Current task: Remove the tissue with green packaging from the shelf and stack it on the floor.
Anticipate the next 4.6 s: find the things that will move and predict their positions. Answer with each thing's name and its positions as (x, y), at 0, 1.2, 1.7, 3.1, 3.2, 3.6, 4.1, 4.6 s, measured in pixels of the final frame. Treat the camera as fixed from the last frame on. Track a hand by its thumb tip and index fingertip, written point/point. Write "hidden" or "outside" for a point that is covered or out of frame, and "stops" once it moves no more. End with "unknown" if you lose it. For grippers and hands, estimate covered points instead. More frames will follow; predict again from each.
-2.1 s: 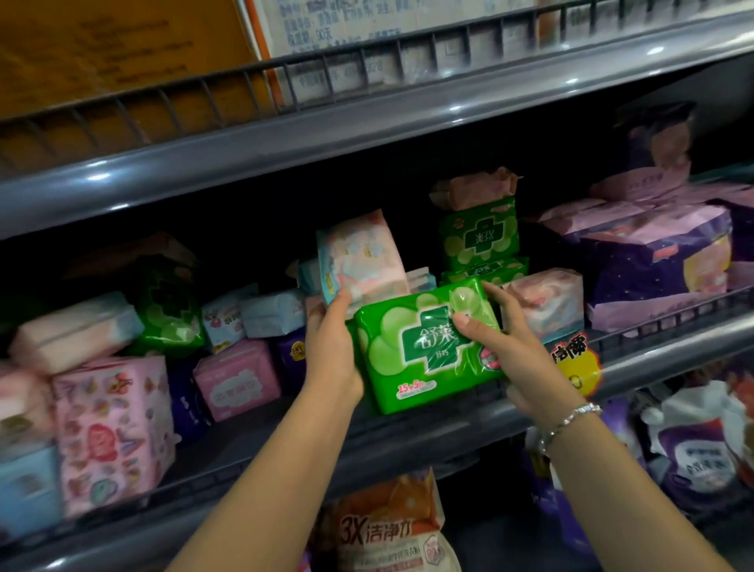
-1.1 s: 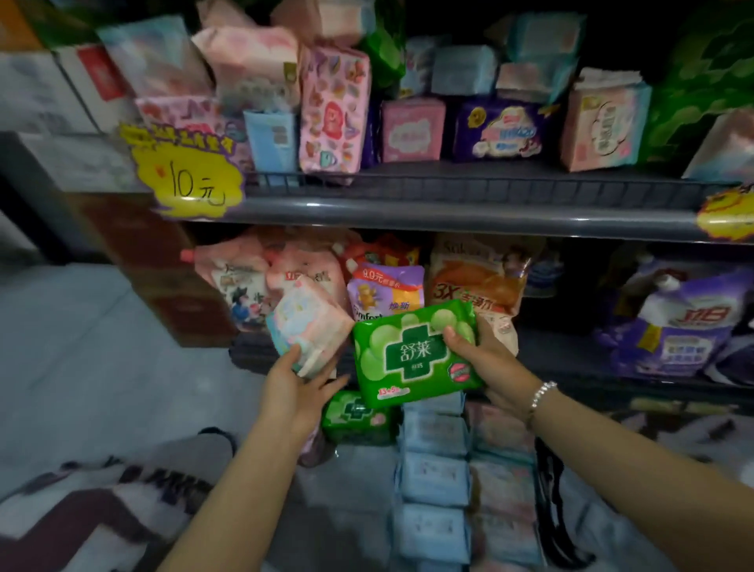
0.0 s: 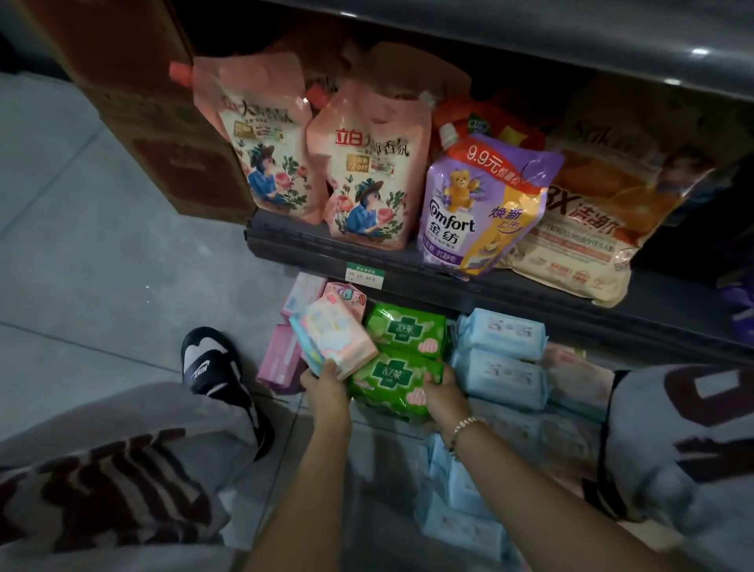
pink and blue tissue pack: (333, 336) (384, 339) (468, 344) (625, 387) (610, 379) (592, 377) (608, 388) (608, 388)
left hand: (331, 363)/(321, 365) (367, 370)/(361, 355) (460, 345)/(450, 337) (629, 392)/(621, 399) (620, 390)/(613, 395) (598, 381)/(595, 396) outside/(719, 265) outside
right hand: (422, 375)/(426, 365) (415, 345)/(424, 335) (483, 361)/(474, 347) (651, 370)/(661, 375) (631, 377)/(642, 371) (614, 388)/(626, 370) outside outside

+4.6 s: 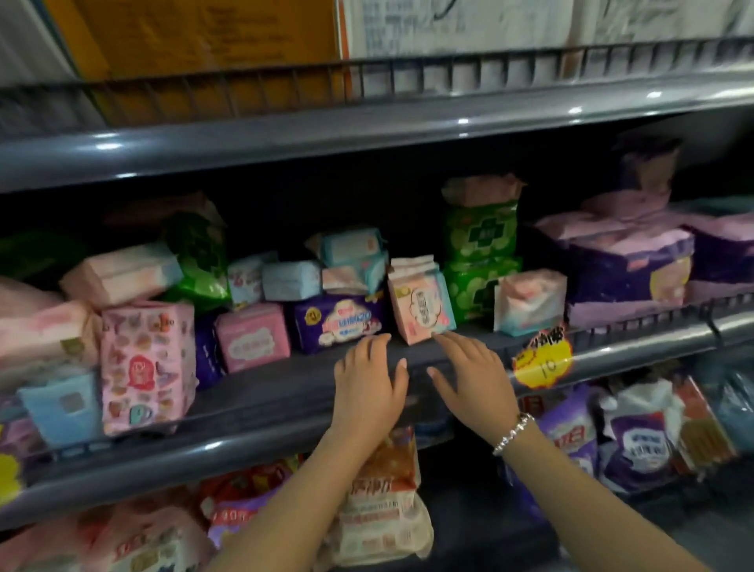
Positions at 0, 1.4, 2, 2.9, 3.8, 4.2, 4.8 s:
pink and blue tissue pack: (421, 301) (426, 313) (382, 286) outside outside outside outside
pink and blue tissue pack: (530, 302) (526, 306) (474, 275) outside outside outside outside
left hand: (401, 355)/(387, 327) (443, 319)/(412, 280) (403, 285)/(350, 244) outside outside outside outside
right hand: (429, 375)/(436, 341) (508, 311)/(499, 285) (465, 251)/(478, 247) (432, 559)/(447, 562) outside outside outside

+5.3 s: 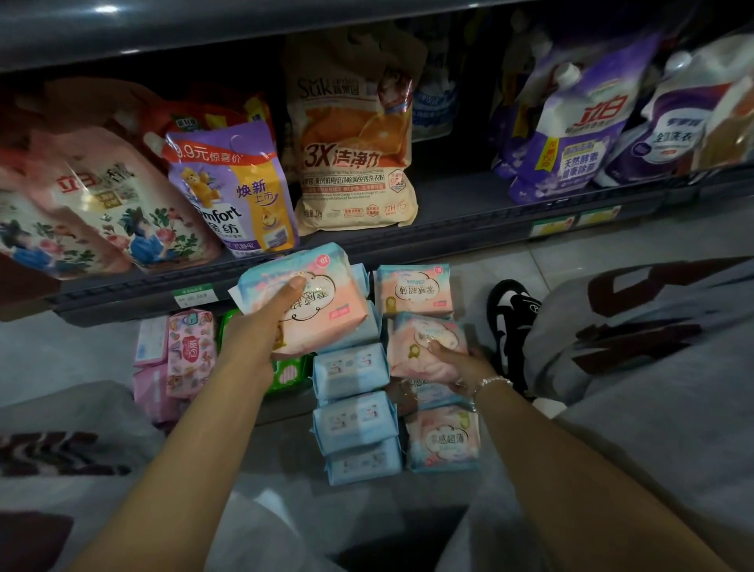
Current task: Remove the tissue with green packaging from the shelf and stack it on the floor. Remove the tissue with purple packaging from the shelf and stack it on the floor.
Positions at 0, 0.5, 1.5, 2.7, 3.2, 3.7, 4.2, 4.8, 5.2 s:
pink and blue tissue pack: (302, 300) (322, 301) (399, 345) (458, 390) (446, 402) (452, 402) (454, 401) hidden hidden
pink and blue tissue pack: (425, 348) (434, 403) (440, 407) hidden hidden hidden hidden hidden hidden
left hand: (304, 280)/(294, 289) (322, 280)/(311, 288) (398, 328)/(388, 325) (435, 373)/(408, 378) (421, 380)/(404, 380) (418, 367)/(401, 360) (429, 212)/(413, 179) outside outside
right hand: (426, 350)/(438, 358) (444, 397)/(450, 398) (428, 323)/(415, 322) (455, 362)/(463, 371) (447, 377)/(453, 384) (450, 361)/(457, 364) (488, 162)/(496, 133) outside outside

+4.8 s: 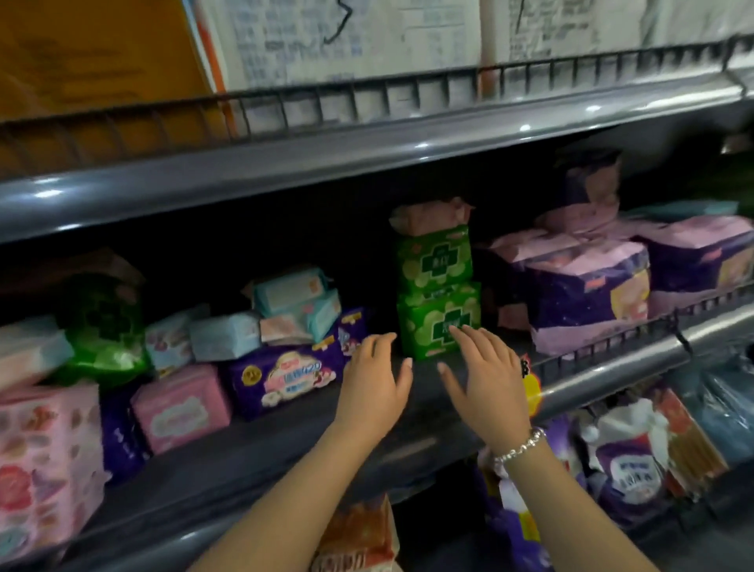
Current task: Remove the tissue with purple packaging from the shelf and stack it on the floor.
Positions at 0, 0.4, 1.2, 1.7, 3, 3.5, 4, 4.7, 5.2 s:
pair of green tissue packs: (435, 262) (437, 261) (424, 264) (420, 270) (252, 417) (241, 438) (249, 436) outside outside
green tissue pack: (439, 322) (441, 329) (440, 330) (443, 344) (309, 545) (310, 567) (313, 551) outside outside
pink and blue tissue pack: (431, 216) (431, 216) (422, 219) (414, 220) (383, 278) stops
left hand: (407, 354)/(393, 325) (435, 308)/(398, 281) (427, 279)/(388, 264) (416, 279)/(384, 270) (242, 421)/(220, 413) (213, 455)/(220, 466) (229, 433)/(227, 466) outside outside
right hand: (440, 365)/(453, 338) (451, 305)/(471, 269) (431, 282)/(451, 258) (437, 277)/(447, 264) (261, 423)/(317, 384) (259, 447)/(313, 402) (270, 546)/(321, 404) outside outside

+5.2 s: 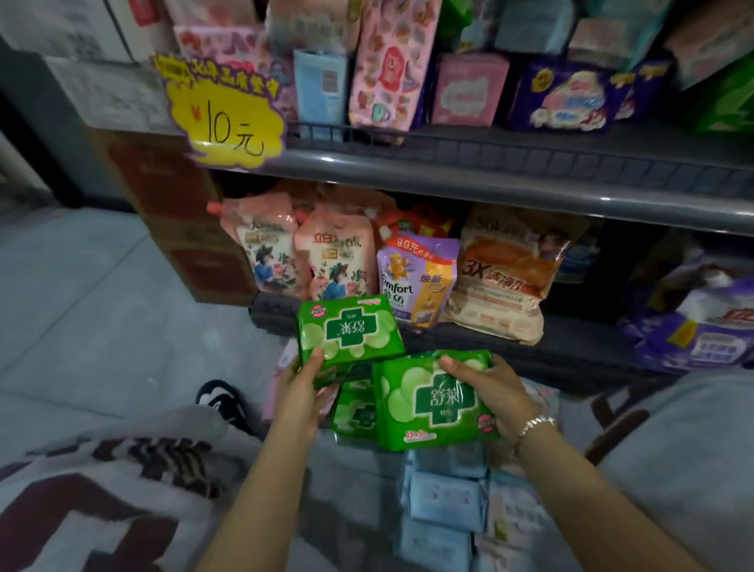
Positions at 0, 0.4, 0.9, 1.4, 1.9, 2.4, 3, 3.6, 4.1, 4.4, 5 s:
pair of green tissue packs: (350, 336) (352, 386) (361, 410) (359, 419) (344, 464) (364, 470) (369, 469) (369, 469) (369, 469) (369, 469) hidden
green tissue pack: (436, 400) (446, 406) (434, 406) (434, 409) (427, 412) (415, 423) (407, 416) (371, 364) (378, 354) (390, 354) hidden
left hand: (322, 353)/(326, 351) (326, 401)/(323, 398) (336, 369)/(340, 413) (344, 385)/(347, 410) (326, 459)/(329, 440) (346, 471)/(339, 454) (344, 391)/(353, 416) (356, 362)/(348, 362) (358, 351)/(344, 341) (381, 325)/(369, 306) (637, 167)/(628, 142)
right hand: (439, 361)/(449, 357) (447, 368)/(458, 382) (436, 375)/(447, 384) (435, 373)/(449, 384) (426, 374)/(445, 382) (409, 389)/(427, 396) (405, 381)/(434, 379) (396, 371)/(408, 357) (395, 358)/(409, 354) (410, 330)/(417, 318) (682, 169)/(696, 141)

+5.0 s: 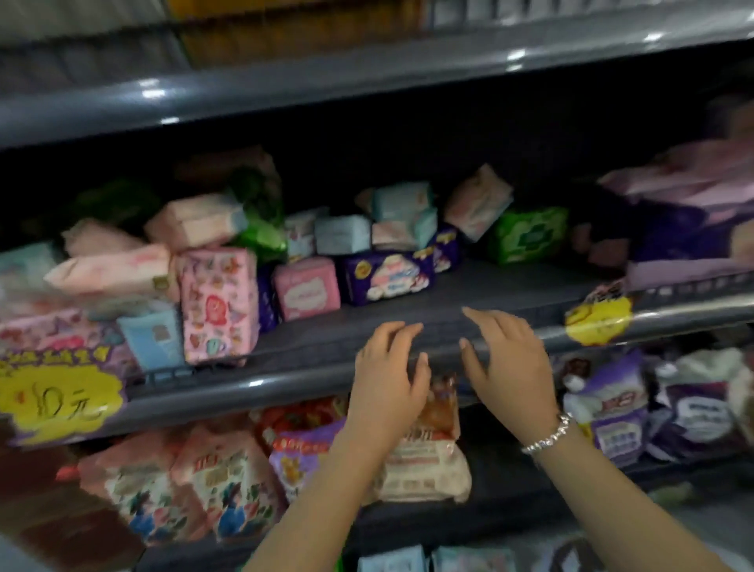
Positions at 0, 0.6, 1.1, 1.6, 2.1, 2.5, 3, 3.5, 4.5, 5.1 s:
pink and blue tissue pack: (477, 203) (477, 203) (487, 206) (485, 199) (481, 216) (478, 243) (464, 255) (365, 326) outside (482, 569)
green tissue pack: (529, 233) (529, 233) (523, 232) (527, 229) (526, 230) (534, 228) (551, 228) (499, 297) (538, 516) (555, 511)
left hand: (426, 353)/(419, 325) (499, 221)/(480, 192) (498, 205)/(462, 190) (495, 184)/(458, 180) (492, 195)/(458, 188) (491, 226)/(463, 219) (481, 256)/(448, 237) (384, 329)/(362, 307) outside/(430, 537) (482, 562)/(471, 521)
right hand: (465, 340)/(467, 312) (526, 247)/(535, 215) (522, 224)/(526, 198) (523, 237)/(526, 197) (527, 250)/(535, 219) (530, 245)/(536, 197) (535, 210)/(556, 203) (485, 265)/(499, 269) (489, 493)/(535, 471) (507, 483)/(551, 471)

